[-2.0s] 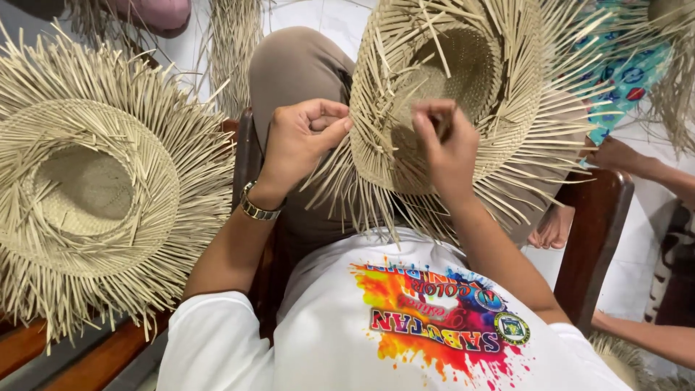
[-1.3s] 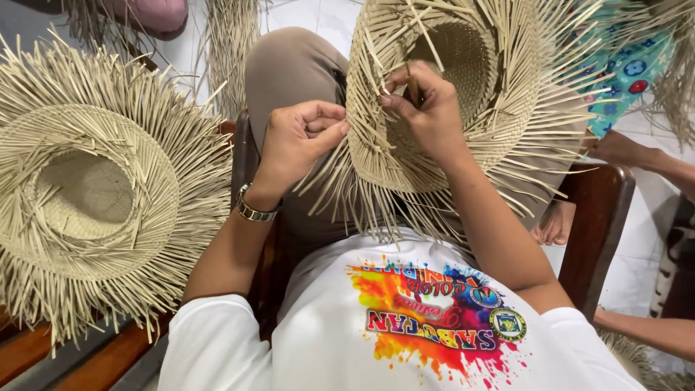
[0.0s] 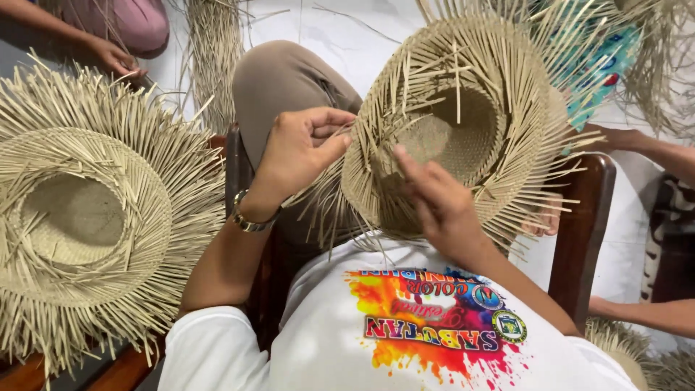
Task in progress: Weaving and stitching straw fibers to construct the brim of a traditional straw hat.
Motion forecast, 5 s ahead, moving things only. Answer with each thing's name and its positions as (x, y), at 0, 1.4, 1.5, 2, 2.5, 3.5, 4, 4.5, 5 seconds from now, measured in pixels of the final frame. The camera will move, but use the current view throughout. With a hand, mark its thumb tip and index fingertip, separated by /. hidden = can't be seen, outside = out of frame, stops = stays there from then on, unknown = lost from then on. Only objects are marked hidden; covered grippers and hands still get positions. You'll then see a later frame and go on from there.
woven straw hat with fringed brim: (445, 128) (446, 118) (447, 117) stops
thin metal weaving needle: hidden (366, 145) (366, 146) (364, 143) (364, 141) (358, 128) hidden hidden hidden
left hand: (345, 138)/(357, 119) (344, 133)/(350, 128) (345, 129)/(351, 125) (349, 129)/(353, 127) (348, 120)/(355, 127) (313, 96)/(340, 98) (339, 134)/(340, 143) (337, 117)/(337, 117) (340, 115)/(340, 116)
right hand: (411, 191)/(398, 153) (393, 186)/(379, 159) (386, 184)/(376, 159) (372, 184)/(369, 149) (378, 185)/(373, 148) (369, 170)/(365, 137) stops

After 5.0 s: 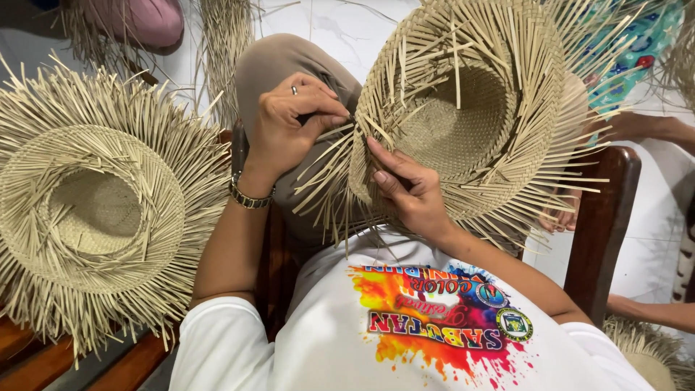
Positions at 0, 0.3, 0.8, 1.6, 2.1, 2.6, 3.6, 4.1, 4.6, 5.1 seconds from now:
left hand: (346, 114)/(346, 115) (348, 115)/(346, 117) (350, 114)/(350, 118) (354, 132)/(356, 124) (350, 120)/(355, 118) (354, 122)/(356, 123) (351, 120)/(348, 106) (353, 119)/(350, 98) (352, 112)/(352, 101) (351, 110)/(351, 100)
right hand: (377, 172)/(371, 140) (376, 172)/(370, 140) (378, 172)/(372, 141) (378, 170)/(375, 149) (388, 173)/(372, 157) (396, 171)/(383, 148) (388, 183)/(376, 155) (400, 198)/(388, 170) (404, 197)/(388, 172) (413, 208)/(401, 181)

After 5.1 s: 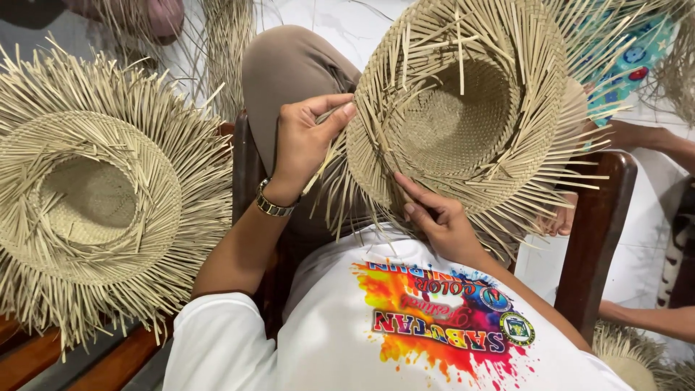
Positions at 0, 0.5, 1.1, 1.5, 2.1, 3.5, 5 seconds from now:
left hand: (354, 105)/(354, 95) (349, 112)/(353, 106) (350, 118)/(356, 107) (349, 115)/(358, 109) (349, 113)/(358, 109) (351, 128)/(356, 115) (343, 132)/(351, 112)
right hand: (412, 206)/(401, 178) (407, 201)/(401, 169) (390, 180)/(389, 140) (386, 175)/(378, 146) (377, 171)/(372, 138) (398, 174)/(388, 146) (389, 183)/(370, 154)

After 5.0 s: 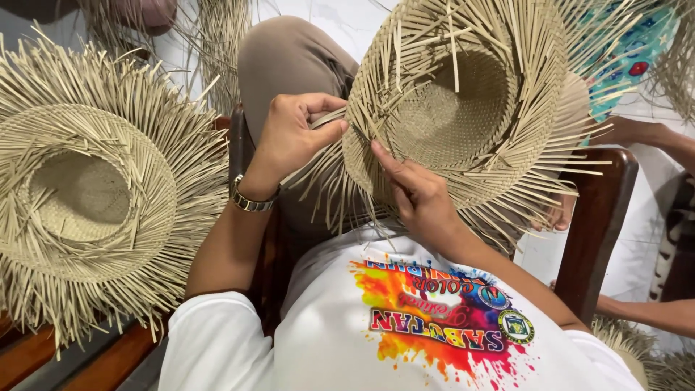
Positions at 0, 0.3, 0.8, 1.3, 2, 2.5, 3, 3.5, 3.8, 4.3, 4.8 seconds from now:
woven straw hat with fringed brim: (455, 98) (456, 99) (454, 98) (453, 97) (450, 97) (445, 96) (445, 96) (444, 90) (444, 88) (450, 88) (452, 89)
thin metal weaving needle: (363, 134) (363, 134) (362, 132) (364, 134) (356, 133) (353, 130) (353, 130) (352, 121) hidden hidden hidden
left hand: (341, 124)/(349, 104) (339, 127)/(349, 108) (337, 123)/(347, 106) (338, 124)/(347, 107) (335, 118)/(343, 101) (336, 115)/(342, 98) (337, 111)/(342, 103) (331, 110)/(342, 106) (334, 111)/(344, 104) (337, 108)/(346, 107) (339, 101)/(348, 96)
right hand: (388, 177)/(370, 147) (393, 179)/(373, 148) (384, 173)/(367, 144) (400, 179)/(376, 148) (369, 172)/(362, 144) (380, 176)/(358, 138) (368, 170)/(353, 136) (367, 166)/(355, 134) (389, 156)/(365, 130) (372, 154)/(360, 125) (367, 154)/(359, 129)

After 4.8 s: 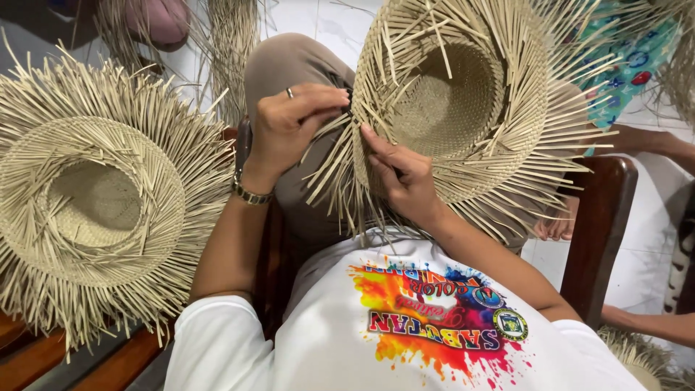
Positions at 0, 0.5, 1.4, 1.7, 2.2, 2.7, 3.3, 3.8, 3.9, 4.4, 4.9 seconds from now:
left hand: (342, 105)/(350, 100) (336, 124)/(340, 127) (341, 104)/(340, 99) (342, 101)/(340, 101) (347, 104)/(343, 102) (354, 126)/(345, 121) (352, 116)/(356, 113) (349, 109)/(352, 104) (350, 109)/(353, 102) (354, 108)/(356, 97) (351, 106)/(360, 106)
right hand: (369, 156)/(361, 132) (368, 153)/(361, 129) (373, 155)/(367, 128) (372, 156)/(366, 129) (371, 156)/(365, 129) (371, 153)/(364, 122) (382, 168)/(370, 137) (400, 190)/(389, 166) (402, 192)/(391, 168) (409, 195)/(400, 172) (404, 191)/(397, 166)

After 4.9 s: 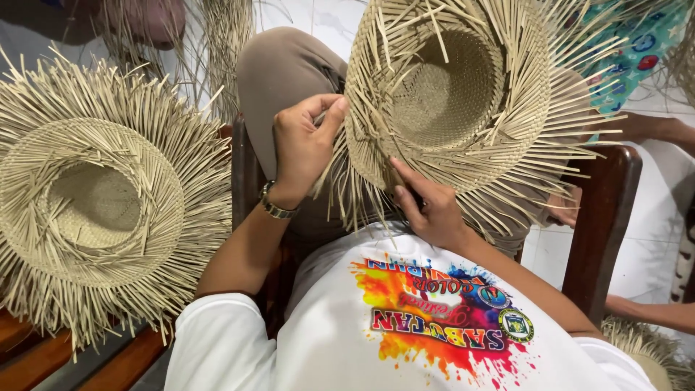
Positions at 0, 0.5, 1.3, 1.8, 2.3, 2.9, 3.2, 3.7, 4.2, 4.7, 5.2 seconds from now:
thin metal weaving needle: hidden (397, 155) (392, 143) (401, 150) (364, 125) (362, 124) (361, 123) (360, 122) stops
left hand: (341, 102)/(351, 102) (345, 117)/(346, 101) (347, 112)/(353, 108) (351, 118)/(351, 112) (343, 115)/(352, 107) (340, 113)/(351, 108) (344, 112)/(353, 110) stops
right hand: (399, 188)/(391, 163) (391, 185)/(389, 167) (374, 169)/(380, 153) (392, 145)/(403, 135) (379, 167)/(369, 139) (377, 164)/(367, 136) (376, 160)/(366, 133) (371, 159)/(362, 132) (380, 159)/(371, 133) (373, 157)/(365, 129) (379, 156)/(369, 127)

